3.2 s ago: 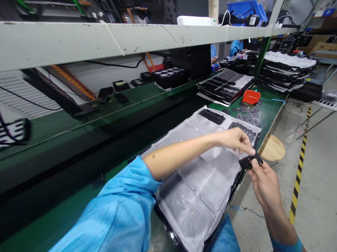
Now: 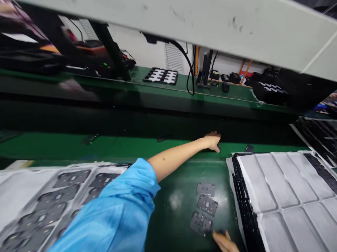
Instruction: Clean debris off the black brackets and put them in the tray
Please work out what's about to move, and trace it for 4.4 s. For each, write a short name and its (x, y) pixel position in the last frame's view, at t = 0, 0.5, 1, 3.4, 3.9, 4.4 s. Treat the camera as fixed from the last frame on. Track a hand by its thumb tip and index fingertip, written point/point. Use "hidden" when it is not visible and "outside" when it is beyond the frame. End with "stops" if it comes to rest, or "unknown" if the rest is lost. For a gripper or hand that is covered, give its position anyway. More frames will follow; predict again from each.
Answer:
left hand: (219, 157)/(221, 140) (256, 151)/(258, 144) unknown

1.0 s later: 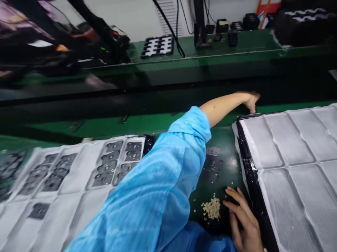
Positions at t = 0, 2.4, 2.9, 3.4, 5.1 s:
red plastic bin: hidden hidden hidden outside (219, 227)
pile of beige debris: (212, 208) (212, 208) (212, 208) (212, 208) (200, 249)

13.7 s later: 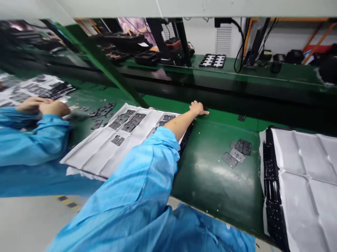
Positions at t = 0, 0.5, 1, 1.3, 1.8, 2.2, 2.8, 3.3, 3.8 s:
black bracket: hidden hidden hidden (215, 112) (236, 135) (237, 146) hidden hidden hidden
black bracket: (242, 118) (242, 118) (242, 118) (242, 118) (242, 118) (242, 118) hidden hidden (236, 140)
left hand: (212, 113)/(203, 104) (212, 115)/(209, 103) (215, 116)/(216, 105) (214, 114)/(216, 106) (235, 135)/(238, 134) (242, 138)/(244, 137) (257, 131)/(258, 126) (262, 130)/(261, 124) (232, 138)/(237, 137)

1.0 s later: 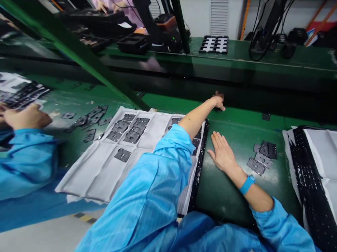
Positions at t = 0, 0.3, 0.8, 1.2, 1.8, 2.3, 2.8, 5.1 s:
black bracket: hidden (224, 108) (255, 136) (257, 148) hidden hidden hidden hidden
black bracket: (266, 116) (266, 116) (266, 116) (266, 116) hidden hidden (260, 144) hidden
left hand: (226, 113)/(225, 101) (225, 112)/(225, 102) (256, 137)/(258, 135) (263, 139)/(264, 138) (274, 129)/(274, 122) (280, 128)/(278, 120) (257, 142)/(260, 139) (169, 163)/(168, 155)
right hand: (209, 150)/(212, 136) (229, 185)/(230, 167) (257, 205)/(251, 190) (261, 193)/(257, 194) (262, 196)/(259, 197) (262, 196)/(256, 196) (269, 197)/(264, 188) unknown

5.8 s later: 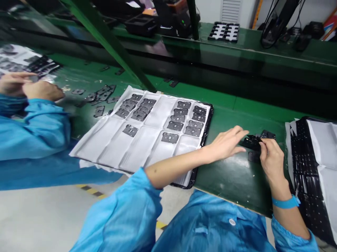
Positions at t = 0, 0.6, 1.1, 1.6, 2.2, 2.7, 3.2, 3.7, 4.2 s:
black bracket: (252, 142) (160, 154) (164, 152) (166, 147) hidden hidden hidden (161, 148) (161, 148)
black bracket: hidden (215, 156) (189, 147) (187, 147) (188, 146) (192, 146) (191, 142) stops
black bracket: (254, 157) (254, 157) (254, 157) (254, 157) (254, 157) (256, 160) (256, 161) (222, 170) (182, 156)
left hand: (242, 148)/(246, 136) (165, 151)/(160, 146) (165, 159)/(167, 147) (167, 153)/(168, 145) (177, 152)/(181, 144) (183, 152)/(186, 146) (182, 146)/(186, 144) (210, 170)/(209, 161) (181, 155)/(178, 149)
right hand: (261, 142)/(255, 141) (222, 154)/(221, 150) (191, 148)/(189, 146) (189, 152)/(183, 148) (191, 150)/(185, 147) (253, 160)/(252, 152) (253, 163)/(255, 153) (220, 168)/(225, 156) (260, 148)/(269, 139)

